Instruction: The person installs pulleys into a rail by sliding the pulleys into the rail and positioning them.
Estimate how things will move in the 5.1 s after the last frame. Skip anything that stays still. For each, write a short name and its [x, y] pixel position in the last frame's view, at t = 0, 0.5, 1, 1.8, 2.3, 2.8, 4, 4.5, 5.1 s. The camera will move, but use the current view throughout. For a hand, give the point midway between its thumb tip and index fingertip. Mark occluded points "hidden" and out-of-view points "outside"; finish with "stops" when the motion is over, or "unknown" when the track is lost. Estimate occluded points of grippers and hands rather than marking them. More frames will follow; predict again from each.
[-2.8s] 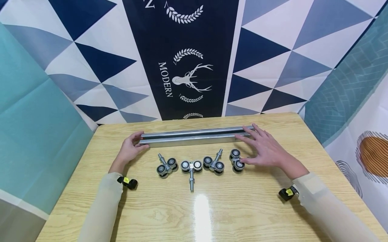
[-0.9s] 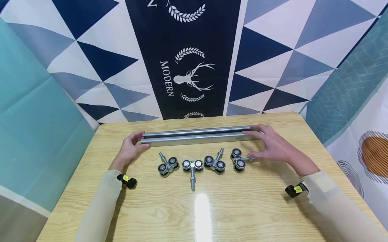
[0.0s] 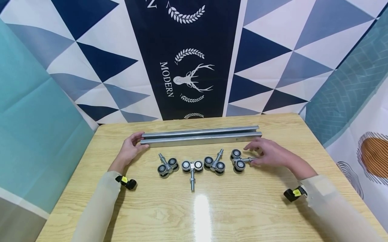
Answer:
four-wheel metal pulley with bolt: [239, 160] [239, 160] [238, 160] [242, 158] [242, 157] [242, 156] [246, 155] stops

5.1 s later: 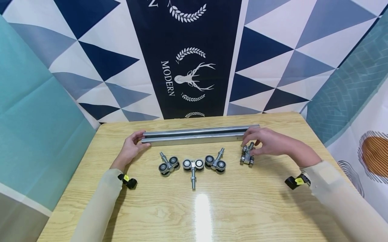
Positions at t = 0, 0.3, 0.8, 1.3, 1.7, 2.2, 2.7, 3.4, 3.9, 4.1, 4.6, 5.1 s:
four-wheel metal pulley with bolt: [247, 155] [248, 155] [247, 156] [247, 156] [248, 156] [249, 153] [254, 146] [264, 135] [270, 129] stops
right hand: [252, 152] [251, 156] [252, 155] [254, 154] [255, 154] [260, 150] [263, 142] [271, 131] [277, 125] [279, 123] stops

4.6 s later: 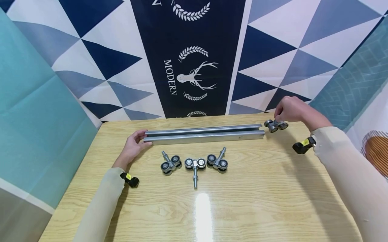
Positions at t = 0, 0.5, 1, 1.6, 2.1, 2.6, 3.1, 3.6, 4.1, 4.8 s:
four-wheel metal pulley with bolt: [276, 124] [275, 127] [273, 132] [274, 131] [274, 131] [274, 130] [274, 131] [274, 130] [273, 131] [270, 131]
right hand: [284, 120] [282, 122] [280, 126] [280, 124] [282, 120] [279, 119] [280, 120] [282, 120] [280, 118] [275, 118]

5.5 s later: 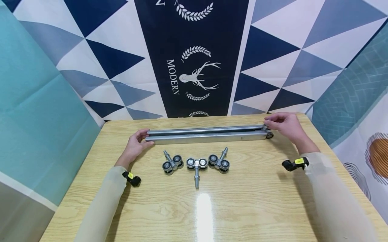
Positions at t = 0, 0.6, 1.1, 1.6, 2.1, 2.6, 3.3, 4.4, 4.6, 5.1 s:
four-wheel metal pulley with bolt: [266, 132] [263, 131] [260, 131] [251, 130] [243, 130] [232, 130] [213, 131] [179, 133] [172, 133] [165, 134]
right hand: [271, 120] [271, 119] [267, 120] [258, 121] [250, 122] [238, 123] [218, 124] [180, 127] [174, 127] [166, 127]

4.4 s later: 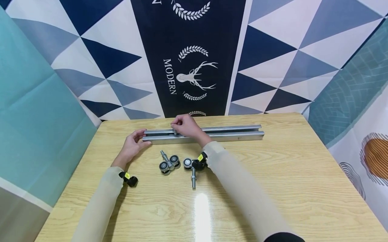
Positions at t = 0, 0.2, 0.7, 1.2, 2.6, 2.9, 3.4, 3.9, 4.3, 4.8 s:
four-wheel metal pulley with bolt: [176, 132] [169, 133] [162, 134] [158, 135] [156, 134] stops
right hand: [178, 126] [171, 126] [163, 127] [158, 127] [155, 124] [158, 124] [166, 126] [172, 126] [178, 127] [189, 133]

